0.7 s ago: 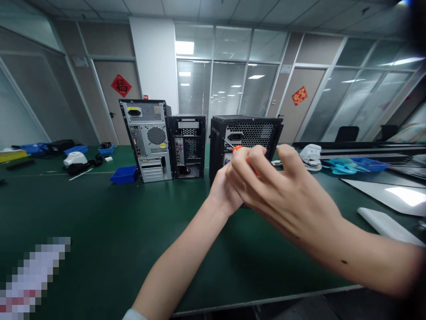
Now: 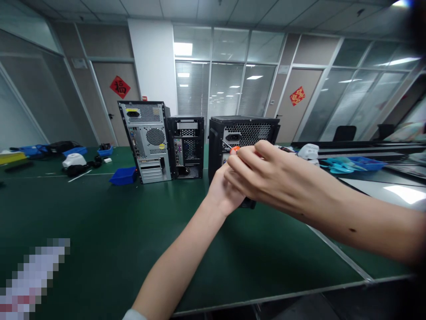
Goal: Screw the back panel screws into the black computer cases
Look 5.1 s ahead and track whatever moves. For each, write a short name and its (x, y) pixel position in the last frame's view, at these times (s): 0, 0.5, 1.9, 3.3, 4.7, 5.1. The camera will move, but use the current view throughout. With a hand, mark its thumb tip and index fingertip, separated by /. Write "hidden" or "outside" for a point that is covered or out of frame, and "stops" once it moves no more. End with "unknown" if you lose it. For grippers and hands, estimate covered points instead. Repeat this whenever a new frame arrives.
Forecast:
orange and black screwdriver: (236, 150) (236, 149) (240, 151) (242, 157) (242, 156) (239, 152)
right hand: (240, 176)/(240, 173) (241, 173)/(239, 171) (264, 161)/(259, 171) (251, 167)/(264, 173) (258, 186)/(241, 171) (254, 177)/(239, 170)

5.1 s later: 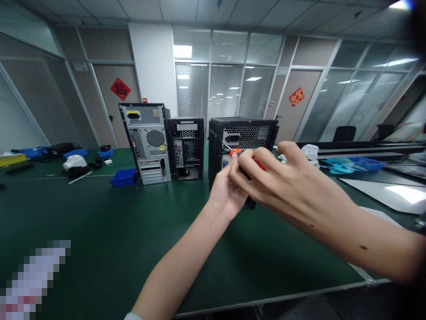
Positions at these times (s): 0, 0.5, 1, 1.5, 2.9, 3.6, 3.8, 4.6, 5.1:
right hand: (253, 178)/(239, 171) (253, 172)/(245, 173) (252, 164)/(248, 170) (253, 159)/(247, 168) (239, 152)/(254, 157) (240, 150)/(257, 158) (240, 154)/(258, 157) (253, 170)/(236, 162) (252, 166)/(240, 163)

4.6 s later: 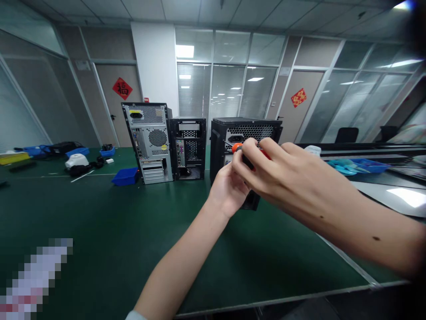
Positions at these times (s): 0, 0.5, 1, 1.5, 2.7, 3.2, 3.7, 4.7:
orange and black screwdriver: (240, 148) (240, 148) (240, 149) (240, 149) (240, 148) (241, 148) (245, 149) (289, 208)
right hand: (259, 170)/(241, 162) (259, 166)/(245, 163) (258, 164)/(252, 166) (260, 163)/(249, 165) (265, 160)/(252, 164) (272, 159)/(256, 163) (278, 160)/(259, 162) (304, 227)/(316, 217)

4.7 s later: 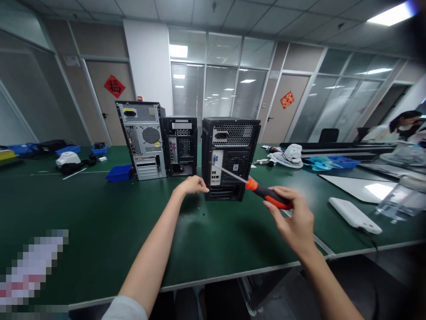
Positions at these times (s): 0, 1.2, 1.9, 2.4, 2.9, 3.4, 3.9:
orange and black screwdriver: (257, 188) (247, 225) (247, 227) (244, 228) (244, 232) (238, 222) (225, 225)
small screw: (204, 214) (207, 210) (212, 207) (210, 208) (214, 205) (218, 194) (210, 199)
left hand: (208, 192)/(205, 191) (208, 212)/(206, 211) (210, 208)/(210, 206) (210, 208)/(210, 207) (213, 205)/(213, 203) (203, 197)/(204, 195) (210, 203)/(211, 207)
right hand: (267, 202)/(274, 193) (257, 234)/(259, 228) (258, 239)/(260, 231) (255, 242)/(255, 230) (251, 243)/(248, 234) (241, 231)/(246, 233) (226, 226)/(230, 233)

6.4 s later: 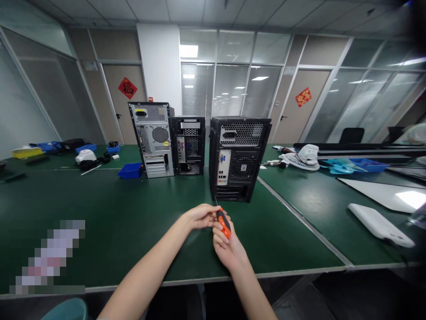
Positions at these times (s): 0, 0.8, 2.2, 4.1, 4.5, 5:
right hand: (223, 215)/(221, 219) (220, 219)/(226, 219) (211, 243)/(210, 240) (220, 227)/(218, 220) (222, 225)/(220, 218) (223, 223)/(220, 213)

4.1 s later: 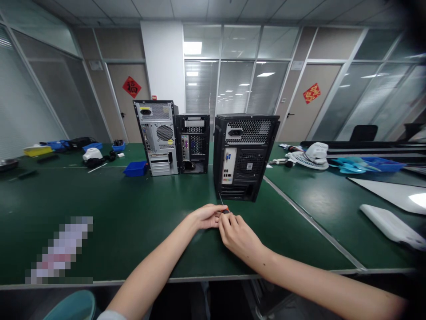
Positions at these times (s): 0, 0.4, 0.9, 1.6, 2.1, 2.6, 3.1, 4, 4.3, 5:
orange and black screwdriver: (226, 212) (226, 211) (226, 211) (226, 210) (225, 213) (227, 217) (228, 219) (224, 222) stops

